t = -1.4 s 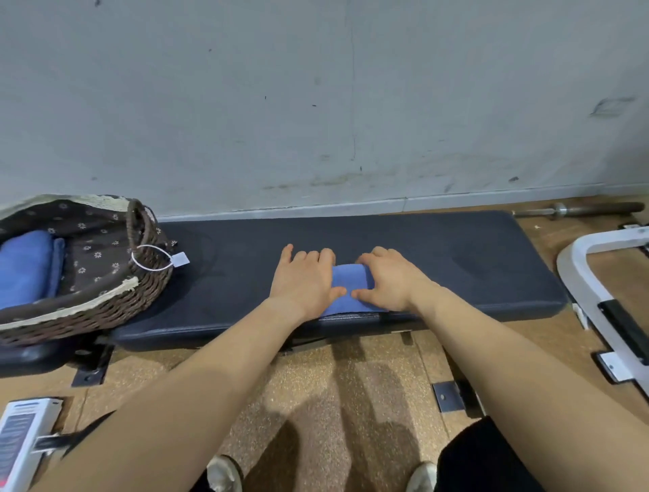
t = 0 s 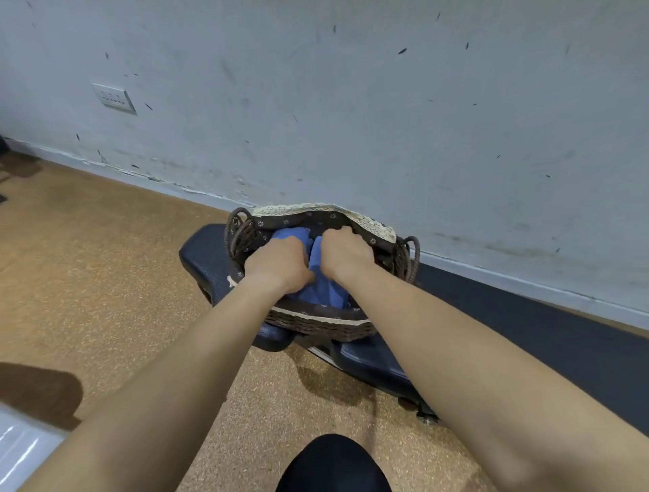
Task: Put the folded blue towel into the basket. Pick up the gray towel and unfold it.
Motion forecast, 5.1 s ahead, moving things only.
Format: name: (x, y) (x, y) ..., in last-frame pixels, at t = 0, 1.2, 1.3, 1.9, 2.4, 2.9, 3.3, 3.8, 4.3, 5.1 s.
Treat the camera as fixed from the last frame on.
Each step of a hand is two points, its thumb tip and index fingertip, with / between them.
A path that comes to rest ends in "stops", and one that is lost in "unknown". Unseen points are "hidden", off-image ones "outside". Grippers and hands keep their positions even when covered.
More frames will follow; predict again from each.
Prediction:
folded blue towel: (324, 276) (345, 273) stops
left hand: (306, 273)/(300, 276) (422, 289)/(411, 247) (487, 305)/(473, 259) outside unknown
right hand: (338, 261)/(335, 244) (466, 286)/(462, 249) (542, 304)/(536, 258) outside unknown

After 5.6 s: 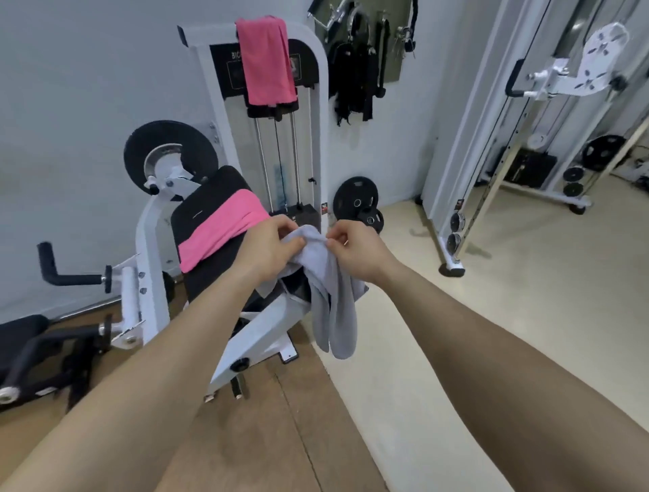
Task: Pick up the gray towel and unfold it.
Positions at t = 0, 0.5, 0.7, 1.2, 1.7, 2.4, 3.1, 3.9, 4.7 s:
gray towel: (324, 282) (237, 369) (147, 429) outside outside outside outside outside outside
left hand: (302, 238)/(301, 234) (198, 317)/(187, 337) (84, 423)/(59, 438) outside outside outside outside outside outside
right hand: (329, 239)/(326, 242) (202, 281)/(200, 288) (73, 374)/(74, 387) outside outside outside outside outside outside

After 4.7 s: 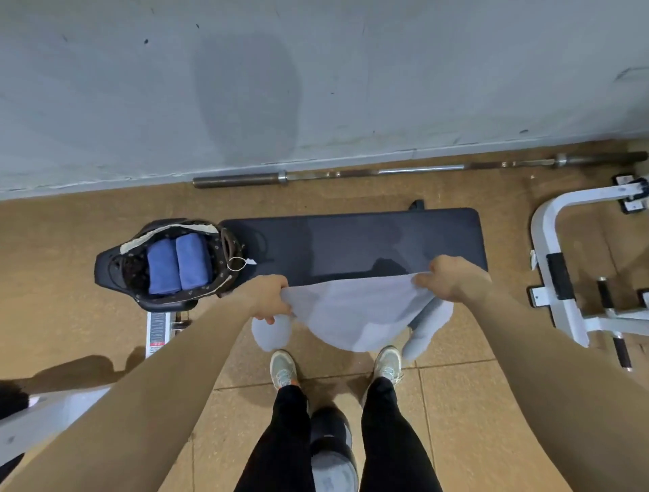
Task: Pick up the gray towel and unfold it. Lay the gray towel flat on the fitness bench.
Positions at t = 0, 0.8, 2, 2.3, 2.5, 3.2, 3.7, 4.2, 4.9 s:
gray towel: (355, 309) (349, 260) (360, 263) (353, 265) (352, 266) (344, 267) (333, 264) (341, 264) (344, 262)
left hand: (287, 310)/(285, 301) (293, 211)/(294, 207) (284, 238)/(278, 234) (256, 238)/(263, 223) (277, 246)/(278, 230) (336, 264)/(328, 243) (407, 255)/(410, 236) (411, 262)/(416, 243) (409, 259)/(414, 242)
right hand: (417, 276)/(434, 283) (389, 205)/(391, 208) (295, 278)/(298, 252) (300, 272)/(297, 254) (299, 275)/(296, 253) (359, 262)/(365, 243) (425, 246)/(432, 242) (427, 228)/(425, 225) (435, 223)/(439, 217)

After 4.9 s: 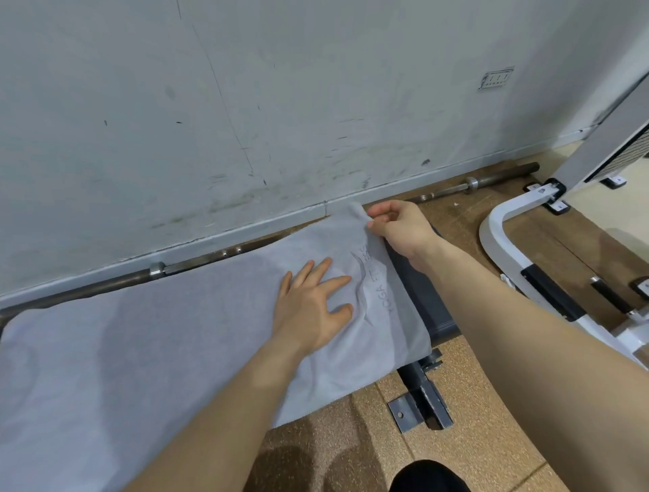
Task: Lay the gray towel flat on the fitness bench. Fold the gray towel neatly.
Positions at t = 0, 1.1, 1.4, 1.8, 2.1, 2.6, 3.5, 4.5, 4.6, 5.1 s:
gray towel: (213, 345) (242, 347) (242, 347) (242, 347) (242, 347) (229, 368) (283, 334) (331, 313) stops
left hand: (349, 304)/(349, 274) (389, 261)/(381, 227) (357, 266)/(348, 234) (98, 394)/(73, 353) outside outside (85, 328)/(93, 309) (341, 210)/(349, 199) (354, 212)/(361, 199) (364, 222)/(366, 204)
right hand: (367, 226)/(370, 217) (400, 308)/(406, 272) (371, 313)/(379, 275) (197, 393)/(208, 342) outside/(43, 476) outside (135, 427)/(153, 449) (443, 325)/(435, 334) (453, 323)/(444, 328) (447, 314)/(448, 301)

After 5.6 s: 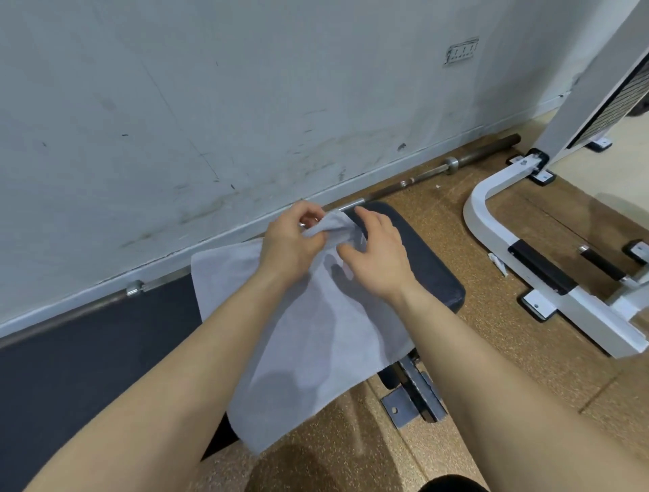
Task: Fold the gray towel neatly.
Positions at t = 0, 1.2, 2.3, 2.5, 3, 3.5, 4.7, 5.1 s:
gray towel: (302, 325) (224, 400) (207, 432) outside outside (129, 384) (112, 442) (88, 457)
left hand: (323, 237)/(325, 223) (153, 354)/(148, 357) (68, 444)/(74, 447) outside outside outside outside (131, 373)/(136, 339)
right hand: (340, 246)/(355, 211) (177, 333)/(169, 344) (199, 326)/(200, 327) (218, 324)/(221, 333) (233, 317)/(242, 324) (213, 231)/(210, 232) (279, 388)/(270, 382) (169, 355)/(166, 320)

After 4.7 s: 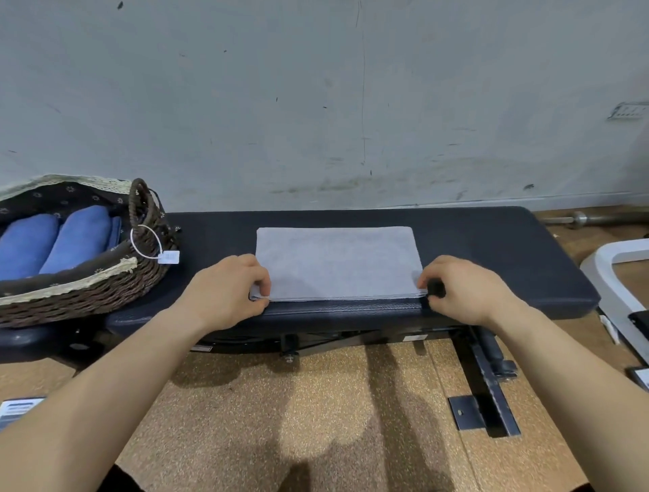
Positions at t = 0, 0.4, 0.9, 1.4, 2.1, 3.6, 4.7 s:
gray towel: (339, 265) (331, 262) (331, 262) (331, 262) (322, 267) (366, 267) (340, 279)
left hand: (271, 298)/(265, 295) (334, 243)/(336, 225) (289, 247)/(281, 221) (256, 247)/(239, 228) (264, 242)/(249, 231) (397, 255)/(394, 254) (317, 255)/(291, 244)
right hand: (429, 295)/(420, 290) (359, 241)/(357, 221) (377, 253)/(387, 225) (358, 268)/(358, 236) (325, 299)/(323, 270) (403, 284)/(397, 255) (346, 281)/(359, 244)

